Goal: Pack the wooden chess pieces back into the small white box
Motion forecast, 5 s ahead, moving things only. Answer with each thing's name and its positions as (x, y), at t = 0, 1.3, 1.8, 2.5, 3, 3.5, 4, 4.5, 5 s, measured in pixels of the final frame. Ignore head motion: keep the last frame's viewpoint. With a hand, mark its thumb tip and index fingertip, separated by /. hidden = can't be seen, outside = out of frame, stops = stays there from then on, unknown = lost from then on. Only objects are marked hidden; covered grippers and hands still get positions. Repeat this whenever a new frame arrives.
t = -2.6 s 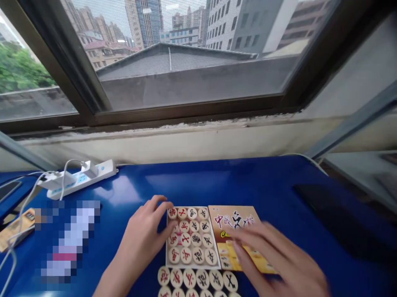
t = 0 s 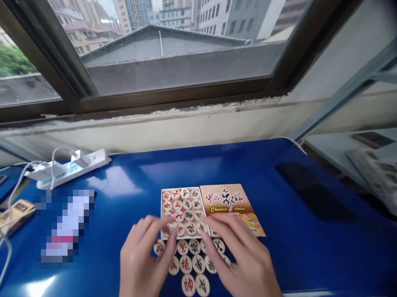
round wooden chess piece, red advisor: (171, 227) hidden hidden (173, 288) stops
round wooden chess piece, black horse: (203, 228) hidden hidden (215, 286) stops

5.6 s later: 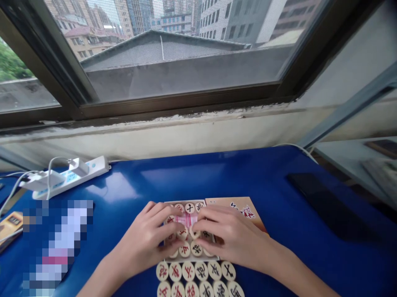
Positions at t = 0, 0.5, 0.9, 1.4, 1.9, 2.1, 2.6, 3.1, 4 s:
round wooden chess piece, red soldier: (182, 233) (183, 231) (181, 223) (183, 230) (182, 228) (182, 263) (187, 274) stops
round wooden chess piece, black soldier: (195, 232) (194, 229) (194, 222) (196, 228) (198, 223) (210, 263) (203, 272) stops
left hand: (181, 234)/(185, 229) (182, 235)/(180, 228) (178, 230)/(181, 219) (180, 237)/(183, 226) (179, 243)/(181, 230) (176, 273)/(177, 258) (178, 286)/(181, 275) (177, 284)/(179, 286) (177, 215)/(177, 210)
right hand: (197, 234)/(194, 234) (198, 233)/(194, 227) (200, 231)/(194, 221) (201, 236)/(197, 226) (204, 240)/(199, 229) (217, 276)/(208, 261) (215, 290)/(201, 272) (221, 286)/(207, 271) (193, 214)/(192, 210)

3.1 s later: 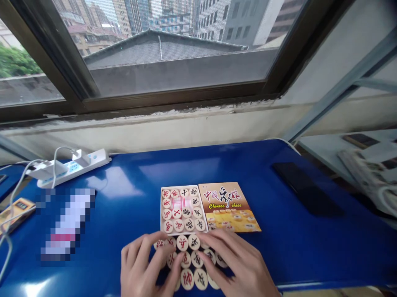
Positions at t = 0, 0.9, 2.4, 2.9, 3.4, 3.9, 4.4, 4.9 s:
round wooden chess piece, red elephant: (176, 194) (176, 194) (168, 247) (171, 247) stops
round wooden chess piece, black advisor: (185, 193) (185, 193) (210, 242) (206, 242) stops
round wooden chess piece, red elephant: (166, 194) (166, 194) (166, 194) (166, 194) (167, 194) (169, 195) (174, 197) (177, 198)
round wooden chess piece, black elephant: (194, 192) (194, 192) (194, 192) (194, 192) (194, 192) (190, 193) (187, 198) (186, 198)
left hand: (171, 248)/(173, 251) (173, 199)/(173, 195) (162, 252)/(165, 241) (164, 253)/(168, 241) (167, 191)/(164, 195) (170, 195)/(172, 193) (172, 197)/(170, 198) (175, 198)/(175, 196)
right hand: (208, 247)/(197, 237) (187, 197)/(186, 194) (219, 251)/(212, 239) (217, 248)/(209, 237) (197, 193)/(200, 195) (193, 194)/(193, 197) (192, 196)/(191, 197) (188, 200)/(188, 196)

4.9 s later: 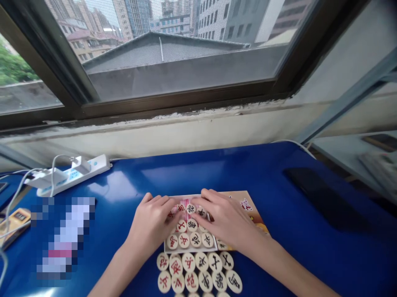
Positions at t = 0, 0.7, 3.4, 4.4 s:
round wooden chess piece, red elephant: (181, 208) (181, 206) hidden (163, 263)
round wooden chess piece, black elephant: (191, 209) (191, 206) (230, 261) (229, 261)
round wooden chess piece, red character: (169, 216) (169, 216) (169, 216) (172, 208)
right hand: (193, 211)/(192, 206) (195, 209)/(191, 204) (238, 265)/(230, 250) (200, 212)/(197, 208)

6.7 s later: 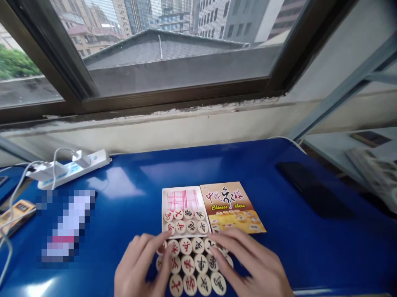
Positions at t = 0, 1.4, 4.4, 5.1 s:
round wooden chess piece, red advisor: (179, 214) (181, 197) (174, 266) (174, 266)
round wooden chess piece, black elephant: (189, 214) (191, 200) (214, 264) (214, 264)
right hand: (218, 245)/(208, 239) (191, 202)/(191, 197) (240, 253)/(232, 247) (200, 210)/(197, 208)

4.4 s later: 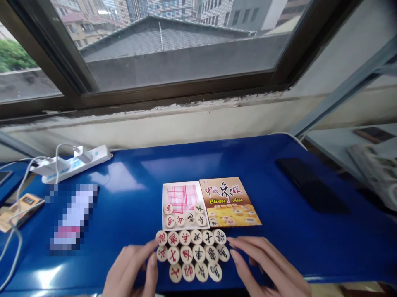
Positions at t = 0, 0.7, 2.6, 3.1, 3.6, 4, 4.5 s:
round wooden chess piece, red horse: (168, 209) (166, 207) hidden hidden (162, 256) stops
round wooden chess piece, black soldier: (199, 209) (195, 203) hidden hidden (224, 254) stops
left hand: (152, 243)/(159, 232) (167, 204)/(167, 205) unknown
right hand: (236, 244)/(229, 239) (199, 204)/(197, 202) unknown

